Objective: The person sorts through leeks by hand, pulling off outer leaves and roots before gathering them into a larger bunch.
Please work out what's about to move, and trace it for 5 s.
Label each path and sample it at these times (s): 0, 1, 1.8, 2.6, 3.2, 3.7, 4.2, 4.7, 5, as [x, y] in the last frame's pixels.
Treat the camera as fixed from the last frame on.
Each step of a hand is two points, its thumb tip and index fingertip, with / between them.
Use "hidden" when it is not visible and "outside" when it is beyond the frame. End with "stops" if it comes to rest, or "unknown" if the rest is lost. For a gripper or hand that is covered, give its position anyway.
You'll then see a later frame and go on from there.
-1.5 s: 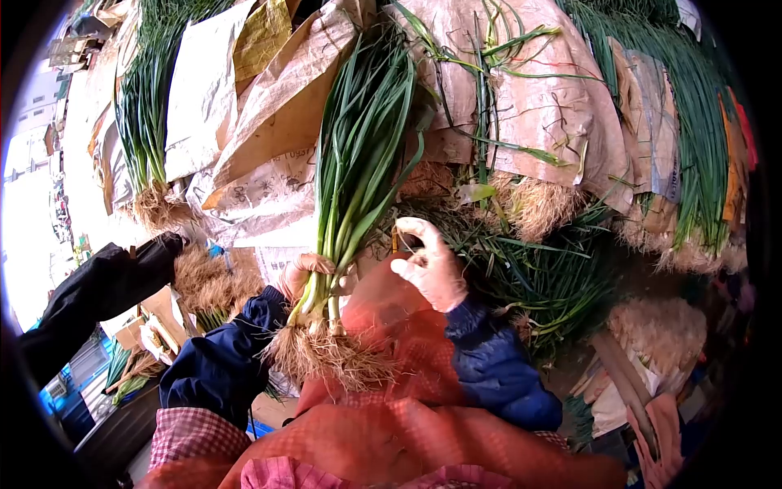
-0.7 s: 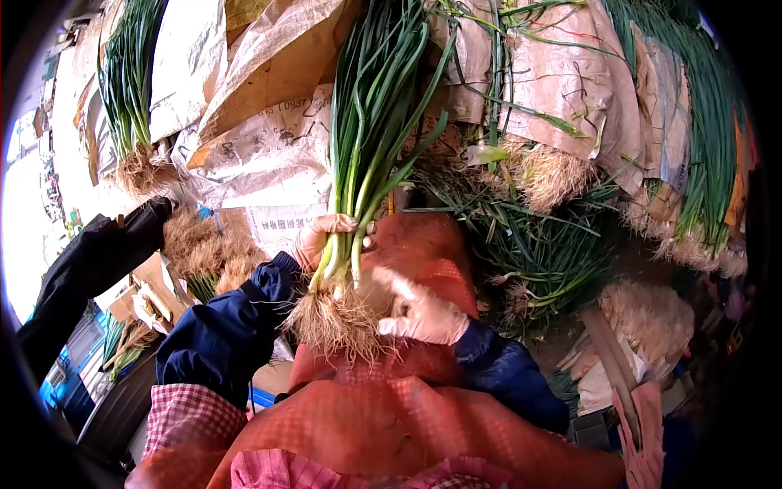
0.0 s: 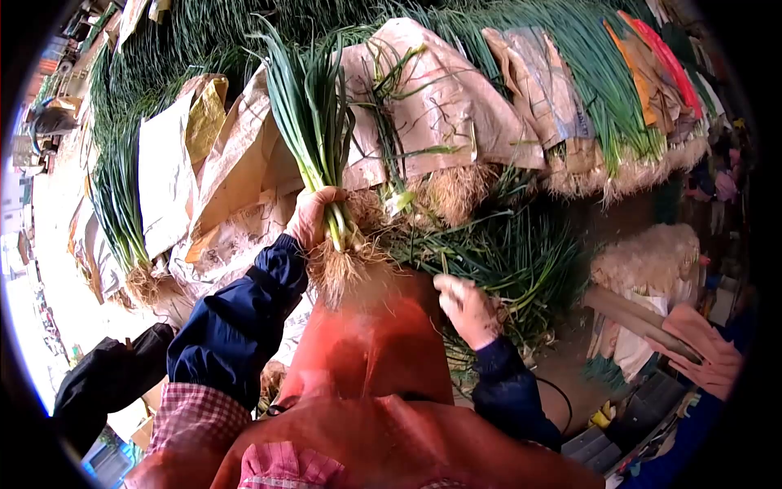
thick bunch of trimmed leeks: [319, 153] [235, 301] [108, 404] [123, 428] [134, 437] [157, 436] [160, 430] [150, 398] [160, 401]
left hand: [339, 194]/[343, 197] [188, 360]/[174, 334] unknown
right hand: [438, 298]/[434, 279] [512, 193]/[513, 178] [433, 190]/[414, 138] [412, 166]/[403, 154] [142, 282]/[135, 269] [215, 224]/[195, 214] [200, 164]/[187, 174] [304, 156]/[292, 143] [251, 105]/[239, 94]

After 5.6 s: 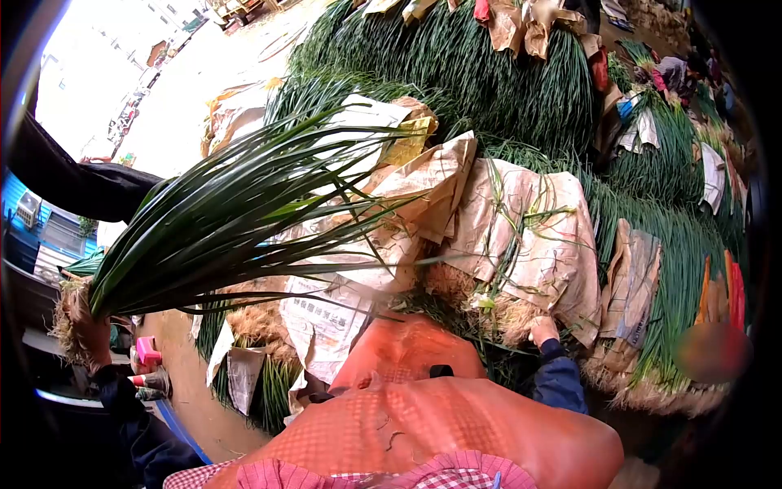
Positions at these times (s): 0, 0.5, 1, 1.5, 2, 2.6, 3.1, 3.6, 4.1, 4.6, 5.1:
thick bunch of trimmed leeks: [202, 238] [227, 244] [230, 274] [203, 268] [163, 98] [284, 132] [276, 129] [283, 127] stops
tangle of loose leek leaves: [519, 224] [519, 224] [519, 224] [519, 224] [519, 224] [519, 224] [519, 224] [519, 224] [524, 219] [488, 330] hidden
left hand: [93, 305]/[82, 283] [107, 293]/[98, 270] [107, 308]/[91, 285] [131, 293]/[128, 285] [145, 138]/[139, 137] [267, 166]/[250, 147] [253, 170]/[248, 149] [288, 178]/[288, 157] [371, 257]/[370, 233] [409, 293]/[411, 276] [418, 307]/[420, 290]
right hand: [532, 321]/[529, 325] [462, 267]/[454, 255] [418, 239]/[414, 236] [500, 332]/[503, 329] [483, 315]/[482, 313] [403, 303]/[405, 305] [404, 310]/[406, 313] [408, 291]/[406, 287] [516, 227]/[530, 212] [487, 351]/[485, 337] [589, 305]/[604, 294]

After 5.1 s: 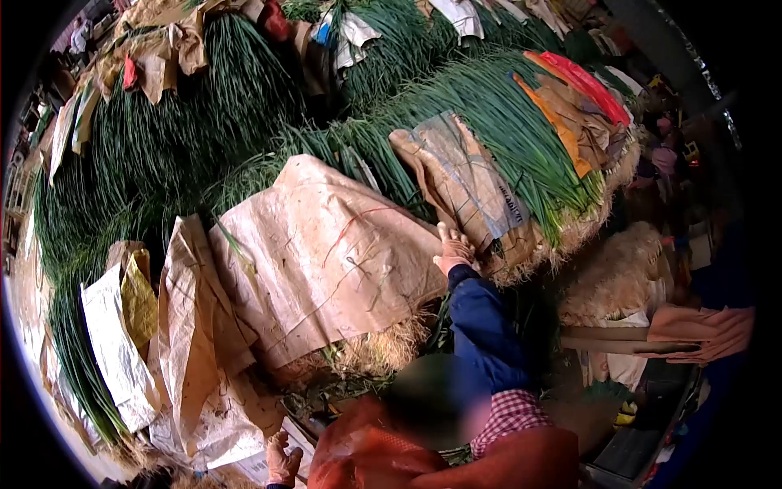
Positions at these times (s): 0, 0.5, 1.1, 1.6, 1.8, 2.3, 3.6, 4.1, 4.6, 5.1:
large beige woven sack: [324, 259] [255, 301] [231, 327] stops
small bunch of leeks: hidden hidden hidden hidden hidden [291, 293] [310, 357] [291, 361] [290, 363] [310, 378]
left hand: [300, 451]/[284, 434] [280, 459]/[259, 440] [303, 452]/[294, 437] [311, 447]/[304, 431] [313, 448]/[306, 431] [308, 441]/[299, 429] [340, 444]/[341, 438] [335, 441]/[334, 430] [338, 424]/[335, 419] [343, 428]/[336, 419]
right hand: [440, 260]/[445, 232] [228, 378]/[223, 367] [369, 327]/[394, 296] [356, 374]/[352, 362] [330, 331]/[342, 327] [310, 351]/[316, 348] [345, 424]/[353, 420] [360, 376]/[370, 375] [336, 393]/[338, 392] [352, 399]/[346, 395]

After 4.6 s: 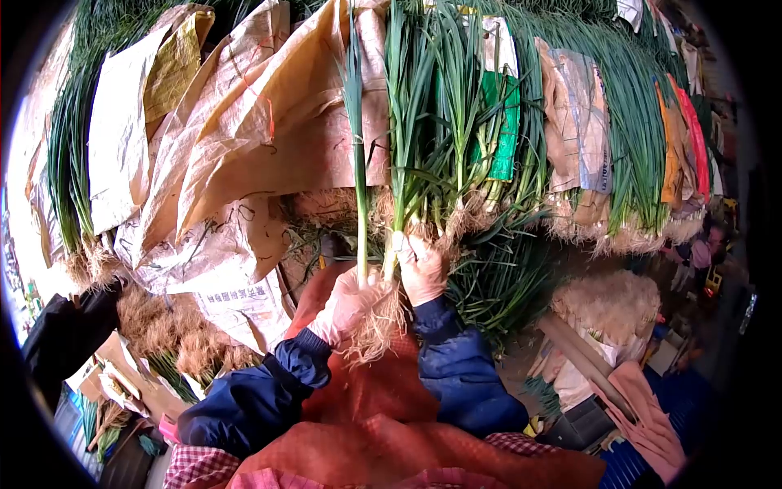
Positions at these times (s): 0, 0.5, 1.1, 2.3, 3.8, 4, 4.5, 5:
small bunch of leeks: [362, 183] [380, 214] [387, 216] [370, 195] [372, 204] [375, 210] [361, 196] [371, 194]
left hand: [385, 287]/[382, 280] [380, 294]/[378, 280] [379, 289]/[382, 281] [358, 277]/[364, 273] [369, 304]/[366, 310] [364, 287]/[369, 287] [353, 290]/[361, 273] [370, 277]/[371, 263]
right hand: [399, 246]/[398, 247] [429, 262]/[420, 255] [413, 264]/[409, 249] [437, 272]/[427, 261] [371, 273]/[376, 274] [378, 312]/[381, 313] [411, 199]/[426, 202] [404, 278]/[397, 278]

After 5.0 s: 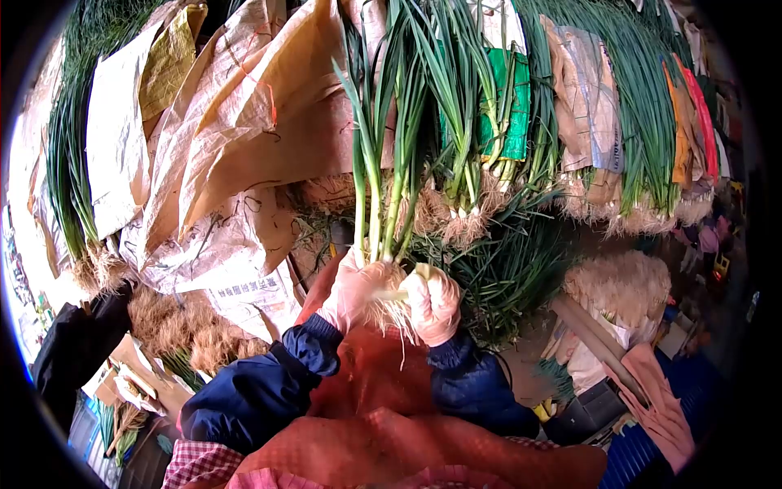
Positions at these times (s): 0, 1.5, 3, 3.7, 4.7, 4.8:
small bunch of leeks: [382, 177] [359, 175] [378, 181] [377, 188] [367, 178] [375, 186]
single thin leek: hidden [520, 180] [458, 199] [446, 210] [514, 289] hidden
left hand: [385, 265]/[385, 250] [374, 276]/[378, 268] [366, 279]/[377, 268] [373, 278]/[381, 268] [372, 272]/[374, 270] [378, 279]/[380, 274]
right hand: [422, 265]/[414, 265] [483, 211]/[485, 207] [431, 251]/[420, 237] [427, 278]/[422, 274] [467, 336]/[479, 323] [433, 294]/[444, 271]

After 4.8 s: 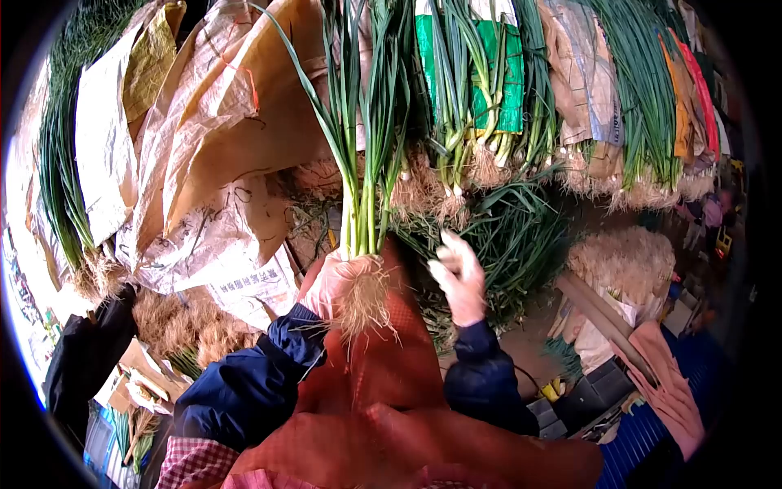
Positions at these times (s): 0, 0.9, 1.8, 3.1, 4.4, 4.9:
small bunch of leeks: [363, 165] [330, 158] [370, 153] [366, 165] [306, 171] [331, 183]
left hand: [372, 262]/[375, 257] [347, 267]/[354, 246] [399, 251]/[400, 243] [387, 266]/[384, 255] [347, 267]/[360, 261] [377, 289]/[385, 280]
right hand: [432, 275]/[442, 251] [445, 186]/[455, 180] [450, 228]/[436, 226] [408, 200]/[411, 198] [456, 307]/[471, 283] [390, 276]/[383, 275]

